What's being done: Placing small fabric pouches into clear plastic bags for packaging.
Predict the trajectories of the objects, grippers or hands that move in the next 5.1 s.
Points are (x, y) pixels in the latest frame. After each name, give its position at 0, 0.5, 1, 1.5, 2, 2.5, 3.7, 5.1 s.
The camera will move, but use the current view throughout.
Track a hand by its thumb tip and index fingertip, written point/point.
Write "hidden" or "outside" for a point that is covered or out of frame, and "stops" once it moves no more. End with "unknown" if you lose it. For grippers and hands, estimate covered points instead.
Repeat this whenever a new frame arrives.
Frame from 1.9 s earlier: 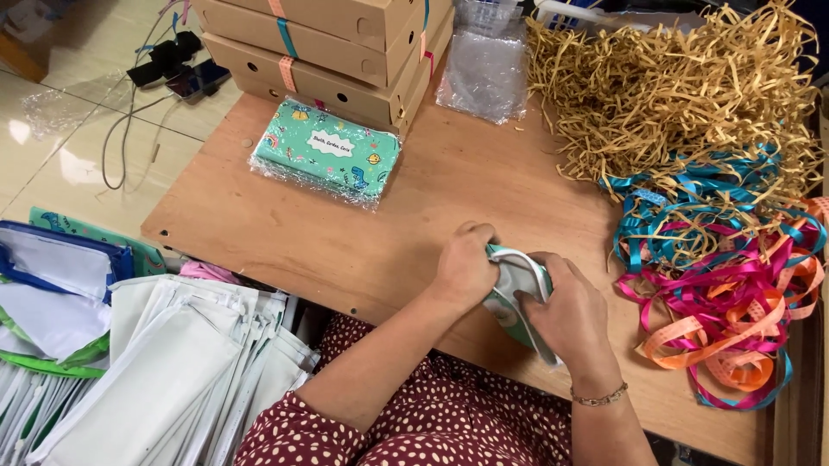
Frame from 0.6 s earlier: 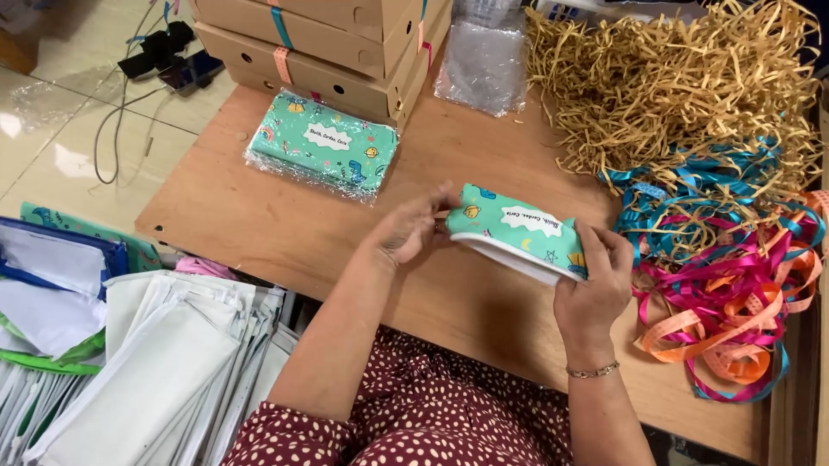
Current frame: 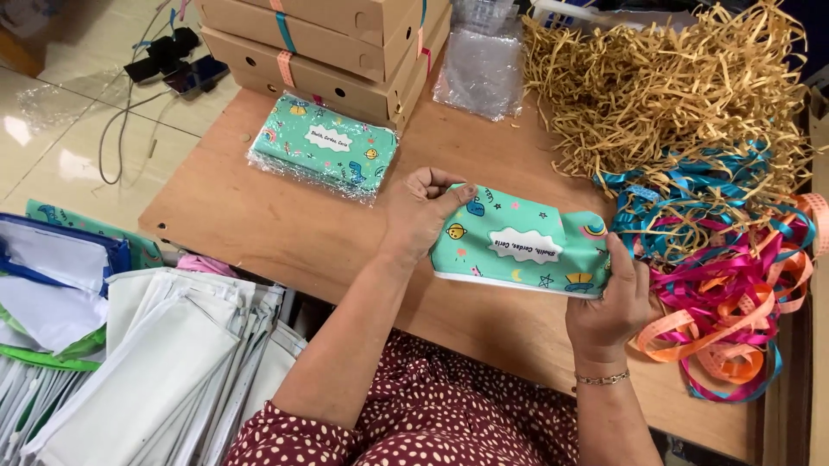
mint green printed zipper pouch: (521, 243) (519, 257) (543, 267) (546, 273) (527, 274) (523, 258) (514, 247) (508, 228)
left hand: (477, 188)/(463, 184) (493, 218)/(490, 183) (517, 256)/(517, 220) (540, 270)/(512, 269) (567, 244)/(533, 252) (563, 249)/(545, 258) (548, 280)/(535, 268) (542, 255)/(532, 252)
right hand: (586, 251)/(612, 236) (544, 319)/(568, 262) (583, 286)/(587, 261) (573, 280)/(574, 248) (567, 251)/(570, 254) (542, 278)/(549, 266) (547, 260)/(551, 263) (536, 292)/(544, 253)

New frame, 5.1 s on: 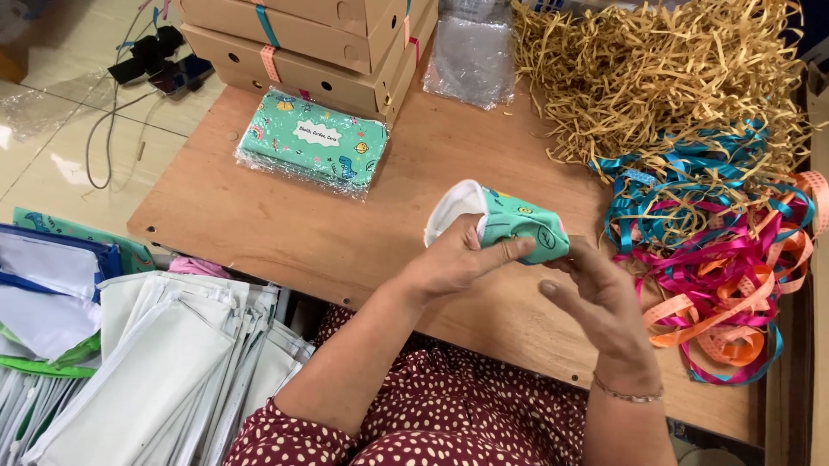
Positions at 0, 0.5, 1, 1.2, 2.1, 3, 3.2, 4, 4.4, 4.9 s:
mint green printed zipper pouch: (503, 224) (513, 236) (523, 260) (525, 263) (524, 236) (514, 232) (528, 237) (546, 263) (556, 270) (551, 278)
left hand: (538, 250)/(528, 247) (550, 271)/(532, 267) (556, 287)/(529, 278) (553, 281)/(545, 257) (511, 196)/(496, 182) (466, 228)/(468, 193) (498, 240)/(504, 198) (557, 275)/(528, 213) (562, 282)/(525, 238) (544, 282)/(510, 284)
right hand: (533, 287)/(541, 248) (559, 248)/(539, 257) (560, 260)/(548, 259) (565, 255)/(559, 266) (602, 240)/(596, 240) (580, 232)/(595, 232) (552, 201)/(565, 194) (569, 228)/(564, 235) (607, 246)/(576, 224) (579, 251)/(570, 231)

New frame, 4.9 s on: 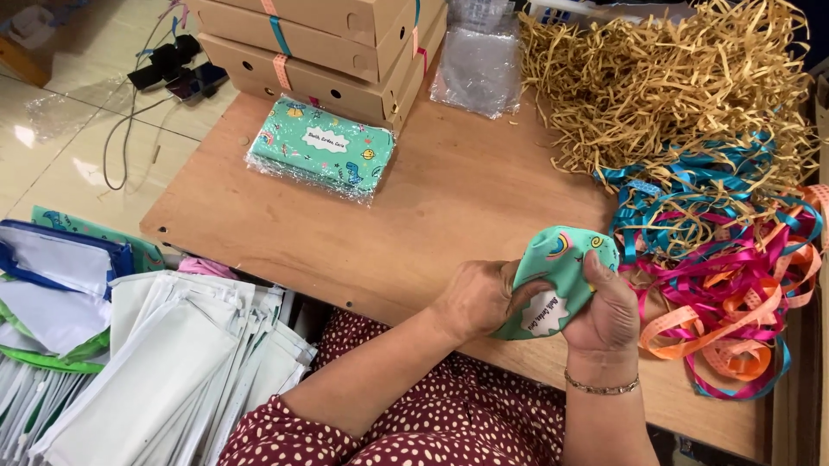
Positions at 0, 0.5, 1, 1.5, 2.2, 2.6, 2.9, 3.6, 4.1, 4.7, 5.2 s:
mint green printed zipper pouch: (554, 280) (552, 282) (543, 290) (533, 297) (542, 298) (543, 294) (538, 289) (506, 231) (493, 231) stops
left hand: (547, 284)/(513, 285) (563, 275)/(551, 220) (563, 273)/(543, 226) (557, 272)/(537, 228) (570, 296)/(556, 251) (561, 284)/(532, 248) (526, 263)/(534, 247) (450, 229)/(434, 205) (499, 230)/(484, 195) (500, 242)/(488, 203) (461, 216)/(435, 200)
right hand: (584, 253)/(575, 233) (554, 271)/(561, 253) (566, 266)/(552, 271) (561, 274)/(538, 269) (565, 311)/(540, 260) (568, 272)/(523, 258) (521, 268)/(529, 261) (560, 243)/(603, 205) (493, 246)/(516, 216) (496, 240)/(534, 210) (515, 237)/(551, 208)

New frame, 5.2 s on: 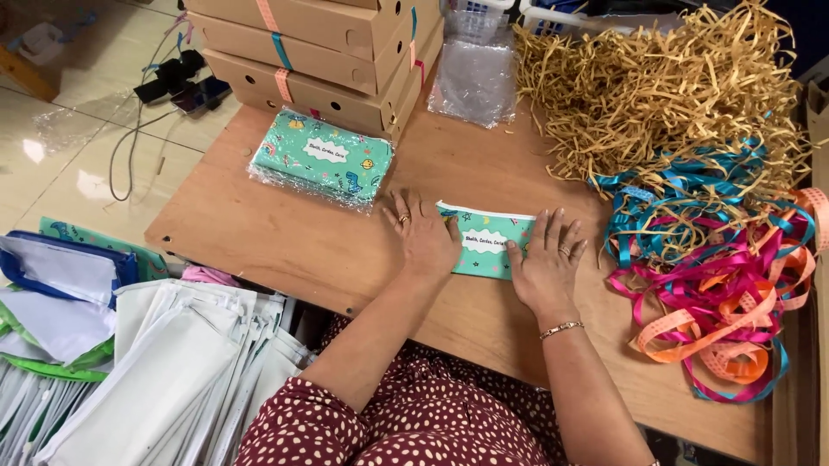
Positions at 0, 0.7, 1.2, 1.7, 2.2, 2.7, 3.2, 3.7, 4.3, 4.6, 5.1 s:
mint green printed zipper pouch: (486, 242) (502, 239) (502, 270) (512, 261) (496, 260) (497, 241) (482, 226) (487, 256) stops
left hand: (455, 224)/(429, 208) (485, 224)/(479, 227) (501, 251)/(506, 238) (459, 218)/(459, 213) (453, 219)/(453, 208) (460, 258)/(452, 255) (485, 230)/(469, 198) (481, 200)/(471, 195) (471, 120)/(441, 110) (459, 124)/(445, 114) (457, 114)/(430, 107)
right hand: (508, 243)/(543, 214) (469, 233)/(501, 207) (515, 227)/(508, 223) (588, 240)/(588, 235) (549, 254)/(567, 235) (532, 247)/(547, 219) (465, 280)/(485, 239) (499, 238)/(500, 223) (477, 120)/(500, 101) (471, 126)/(476, 102) (470, 127)/(476, 120)

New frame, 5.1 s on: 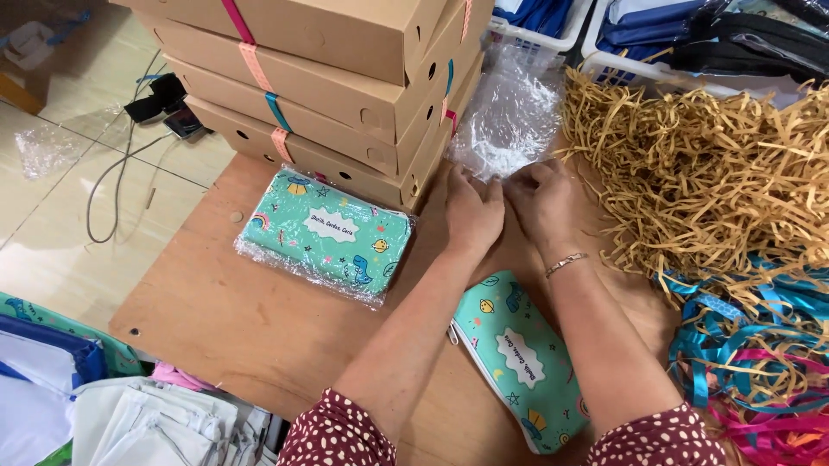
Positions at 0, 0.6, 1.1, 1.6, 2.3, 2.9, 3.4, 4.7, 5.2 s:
single clear plastic bag: (508, 127) (530, 188) (688, 163) (652, 213) (613, 302) (602, 395) (582, 407) (573, 384) (603, 375)
stack of clear plastic bags: (508, 119) (512, 135) (516, 144) (530, 138) (514, 158) stops
left hand: (494, 181)/(460, 164) (511, 185)/(499, 173) (486, 157)/(486, 154) (502, 161)/(465, 141) (572, 297)/(566, 279) (557, 361)/(566, 366) (542, 353)/(529, 354) (480, 286)/(478, 307) (533, 342)/(533, 347)
right hand: (506, 185)/(514, 178) (568, 229)/(559, 225) (746, 240)/(752, 243) (725, 274)/(735, 272) (615, 368)/(598, 334) (611, 404)/(631, 388) (636, 426)/(644, 410) outside (636, 375)/(662, 347)

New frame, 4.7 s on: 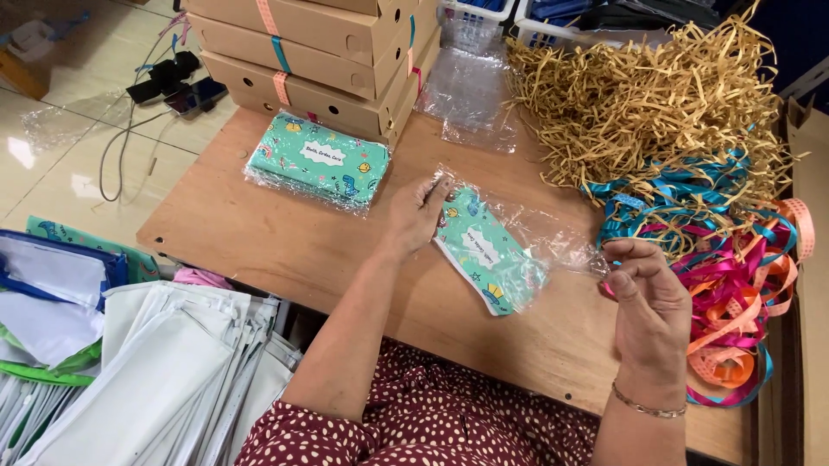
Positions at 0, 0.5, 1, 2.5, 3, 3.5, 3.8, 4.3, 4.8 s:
mint green printed zipper pouch: (482, 249) (482, 249) (482, 249) (485, 245) (492, 252) (564, 274) (572, 270) stops
single clear plastic bag: (521, 239) (542, 229) (524, 235) (417, 218) (423, 221) (444, 219) (468, 215) (484, 231) (464, 223)
left hand: (449, 184)/(448, 204) (486, 192)/(487, 203) (454, 178)/(456, 188) (403, 217)/(389, 186) (456, 335)/(453, 266) (462, 289)/(456, 284) (497, 258)/(494, 258) (476, 236)/(478, 226) (496, 282)/(504, 240)
right hand: (615, 272)/(618, 276) (567, 233)/(589, 221) (606, 276)/(607, 265) (473, 303)/(467, 284) (506, 277)/(536, 245) (590, 298)/(622, 282) (539, 275)/(537, 259) (535, 260)/(530, 261) (512, 254)/(510, 256)

